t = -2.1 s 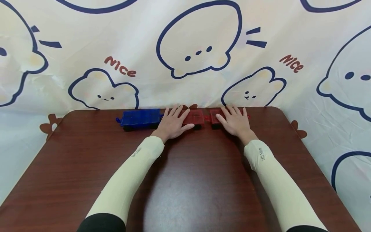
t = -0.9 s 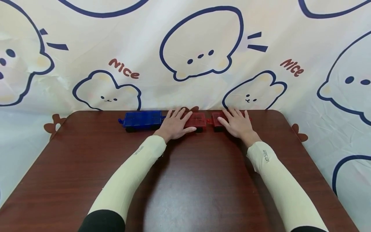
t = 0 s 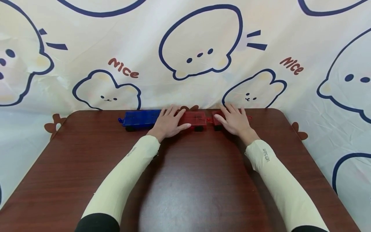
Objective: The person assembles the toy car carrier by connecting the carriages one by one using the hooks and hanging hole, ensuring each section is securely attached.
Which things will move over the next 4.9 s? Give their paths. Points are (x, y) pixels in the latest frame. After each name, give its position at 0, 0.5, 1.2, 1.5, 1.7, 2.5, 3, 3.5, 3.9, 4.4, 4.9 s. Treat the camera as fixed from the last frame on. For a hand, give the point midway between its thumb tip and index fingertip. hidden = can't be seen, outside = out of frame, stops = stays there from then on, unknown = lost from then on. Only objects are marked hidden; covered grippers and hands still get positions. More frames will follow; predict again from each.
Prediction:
left hand: (184, 117) (173, 114) (159, 112) (155, 112) unknown

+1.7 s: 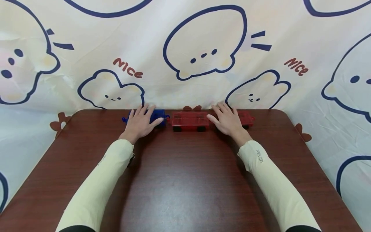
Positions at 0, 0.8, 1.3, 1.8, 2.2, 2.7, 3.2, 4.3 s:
right hand: (206, 110) (197, 111) (191, 113) (186, 115) (184, 116) unknown

